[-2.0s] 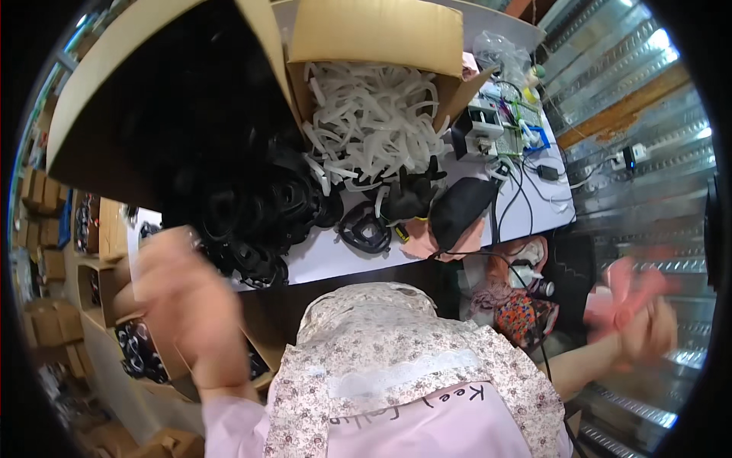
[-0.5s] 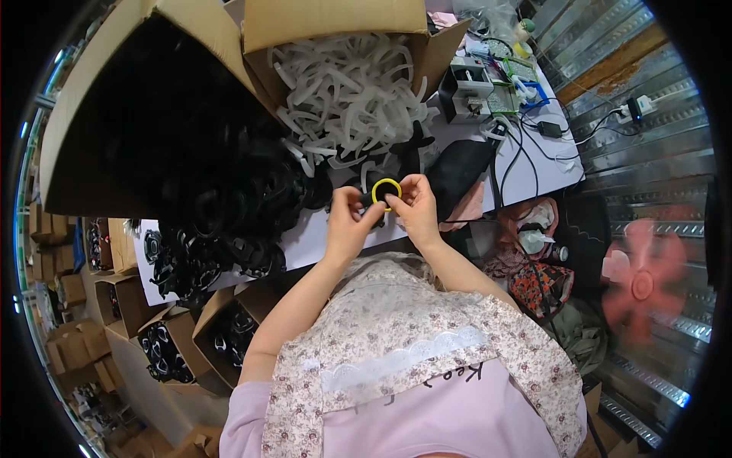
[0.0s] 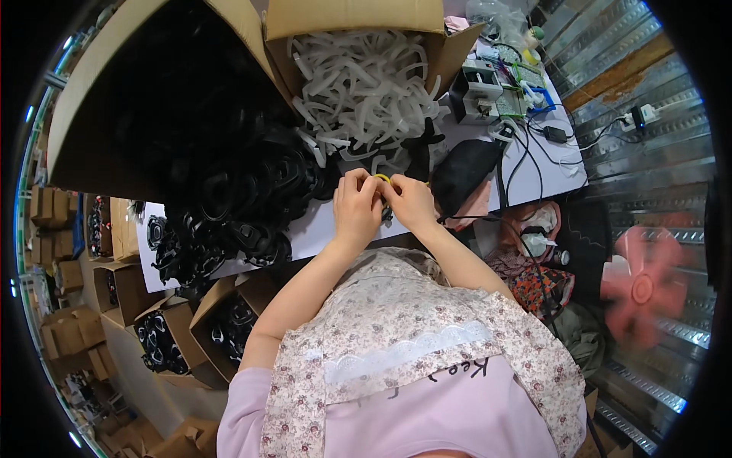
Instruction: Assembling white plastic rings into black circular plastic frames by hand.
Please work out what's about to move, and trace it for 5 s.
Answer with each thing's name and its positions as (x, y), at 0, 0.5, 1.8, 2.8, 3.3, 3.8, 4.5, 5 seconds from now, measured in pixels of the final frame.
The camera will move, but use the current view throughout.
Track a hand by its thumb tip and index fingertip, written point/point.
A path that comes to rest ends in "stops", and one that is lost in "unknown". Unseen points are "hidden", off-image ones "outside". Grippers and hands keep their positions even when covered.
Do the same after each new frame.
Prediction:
left hand: (376, 195)/(374, 191) (420, 267)/(435, 251) outside (327, 180)/(330, 175) (333, 163)/(345, 138) (378, 198)/(365, 176) (368, 167)/(363, 156) (357, 186)/(353, 175)
right hand: (384, 186)/(393, 194) (395, 195)/(402, 196) (404, 175)/(417, 185) (342, 220)/(353, 220) (331, 275)/(342, 272) (419, 185)/(420, 158) (388, 168)/(384, 164) (382, 167)/(363, 170)

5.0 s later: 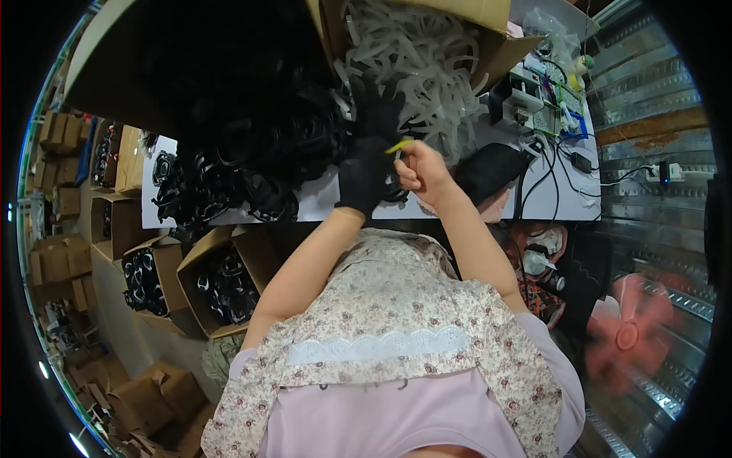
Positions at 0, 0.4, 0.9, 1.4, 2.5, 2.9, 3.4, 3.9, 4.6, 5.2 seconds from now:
left hand: (385, 159)/(384, 148) (384, 161)/(381, 146) (372, 170)/(371, 163) (380, 172)/(379, 161) (383, 186)/(393, 167) (388, 175)/(382, 162) (419, 211)/(424, 201) (376, 223)/(366, 198) (376, 168)/(375, 164) (386, 207)/(390, 192)
right hand: (413, 147)/(393, 146) (395, 158)/(393, 137) (393, 172)/(382, 164) (390, 177)/(392, 172) (374, 178)/(361, 168) (383, 145)/(373, 142) (361, 140)/(355, 119) (425, 103)/(439, 79) (362, 205)/(362, 191) (366, 221)/(360, 220)

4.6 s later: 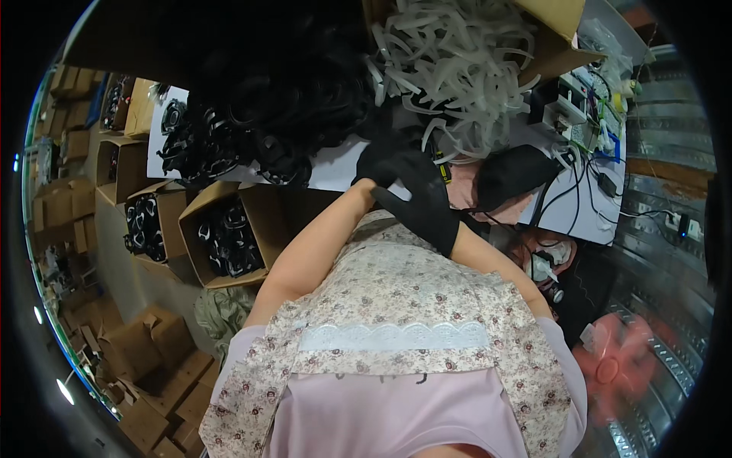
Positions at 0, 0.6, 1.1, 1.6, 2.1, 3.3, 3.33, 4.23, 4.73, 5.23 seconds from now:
black plastic frame: (405, 159) (405, 159) (405, 164) (403, 168) (362, 205) (387, 184) (389, 186) (421, 179) (422, 180) (422, 191)
white plastic ring insert: hidden hidden hidden hidden (440, 132) (384, 168) (390, 174) (416, 168) (415, 169) (415, 181)
left hand: (403, 146)/(402, 142) (405, 187)/(412, 172) (398, 188)/(406, 173) (395, 174)/(404, 163) (346, 172)/(359, 171) (334, 169)/(350, 154) (335, 165)/(352, 151) (409, 189)/(399, 142) (406, 173)/(394, 147) (405, 204)/(387, 162)
right hand: (383, 190)/(386, 175) (382, 202)/(377, 199) (458, 148)/(463, 142) (463, 145)/(466, 130) (454, 139)/(457, 132) (423, 155)/(415, 141) (421, 158)/(410, 145) (438, 158)/(422, 115) (429, 155)/(413, 119) (430, 171)/(409, 133)

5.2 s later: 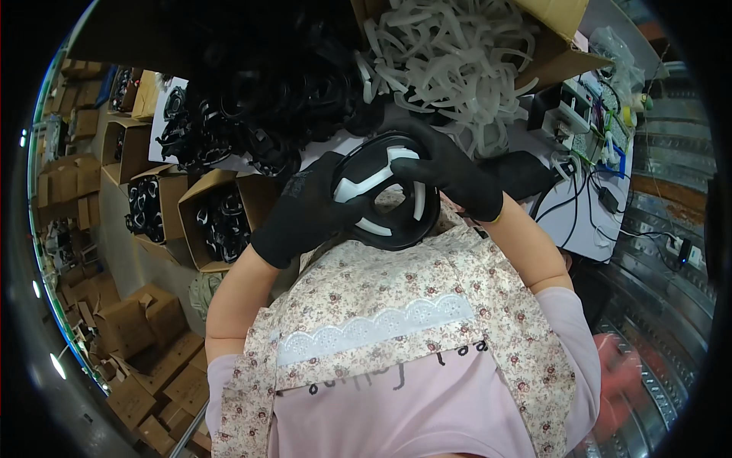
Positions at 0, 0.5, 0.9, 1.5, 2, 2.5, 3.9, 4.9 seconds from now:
black plastic frame: (387, 192) (400, 195) (396, 199) (401, 205) (406, 202) (399, 161) (362, 175) (375, 170)
white plastic ring insert: (381, 182) (393, 184) (392, 189) (396, 198) (401, 194) (400, 148) (374, 198) (383, 191)
left hand: (369, 205)/(355, 162) (382, 222)/(373, 187) (381, 215)/(382, 183) (402, 221)/(397, 184) (404, 210)/(395, 168) (381, 152)/(373, 122) (355, 172)/(352, 145) (356, 170)/(355, 142)
right hand: (393, 173)/(379, 133) (418, 182)/(385, 141) (415, 189)/(387, 151) (419, 185)/(402, 159) (425, 177)/(416, 155) (432, 137)/(422, 119) (377, 172)/(374, 154) (374, 158)/(366, 142)

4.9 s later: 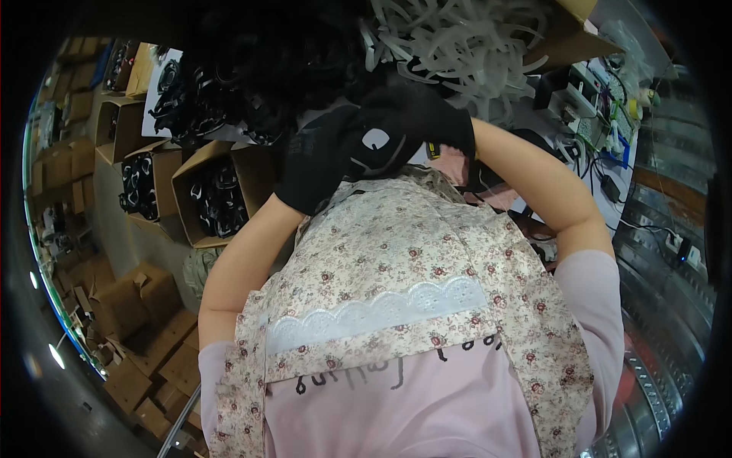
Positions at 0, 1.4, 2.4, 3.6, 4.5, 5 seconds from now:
black plastic frame: (375, 140) (282, 206) (197, 188) hidden hidden hidden
white plastic ring insert: (383, 161) (281, 204) (195, 187) hidden hidden hidden
black plastic frame: hidden hidden hidden (249, 116) (380, 97) (386, 83)
white plastic ring insert: hidden hidden hidden (459, 122) (412, 106) (384, 92)
open cardboard box of assembled frames: (221, 195) (221, 195) (219, 192) (244, 188) stops
left hand: (356, 136)/(356, 108) (280, 224)/(280, 214) (262, 196)/(264, 196) (241, 104)/(240, 87) (391, 125)/(389, 111) (392, 139)/(403, 98)
right hand: (375, 125)/(367, 109) (344, 167)/(337, 147) (404, 135)/(403, 115) (456, 132)/(463, 123) (424, 106)/(422, 85) (409, 79)/(417, 63)

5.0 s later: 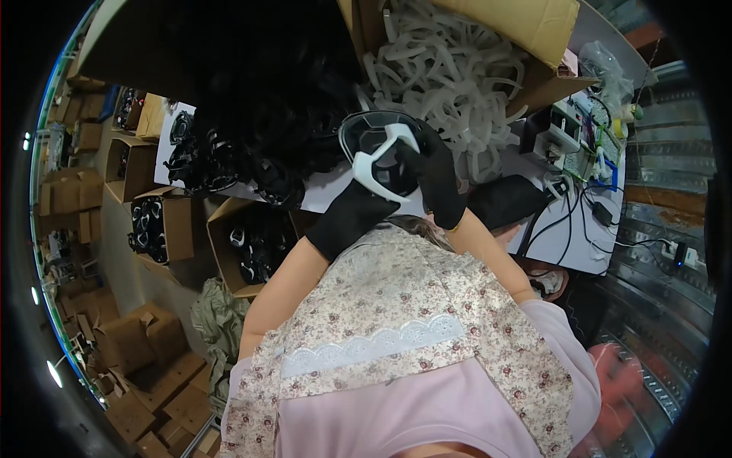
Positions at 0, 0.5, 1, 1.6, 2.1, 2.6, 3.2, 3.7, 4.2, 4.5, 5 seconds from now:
black plastic frame: (383, 151) (376, 195) (382, 208) (379, 210) (378, 213) (383, 213) (370, 166) (381, 215) (385, 222) (384, 187) (380, 214)
white plastic ring insert: (382, 159) (376, 191) (387, 195) (375, 200) (370, 205) (380, 204) (371, 163) (388, 237) (392, 245) (385, 206) (402, 224)
left hand: (390, 203)/(399, 164) (368, 210)/(359, 184) (369, 202)/(370, 187) (360, 211)/(345, 176) (359, 222)/(341, 178) (371, 213)/(361, 178) (333, 188)/(333, 167) (365, 214)/(364, 186) (369, 209)/(372, 189) (355, 189)/(350, 160) (361, 216)/(357, 193)
right hand: (403, 146)/(410, 129) (380, 200)/(403, 141) (395, 181)/(390, 147) (386, 188)/(386, 158) (386, 190)/(388, 165) (392, 189)/(394, 162) (412, 170)/(418, 140) (390, 197)/(387, 177) (392, 199)/(396, 185) (405, 182)/(407, 158) (381, 206)/(369, 178)

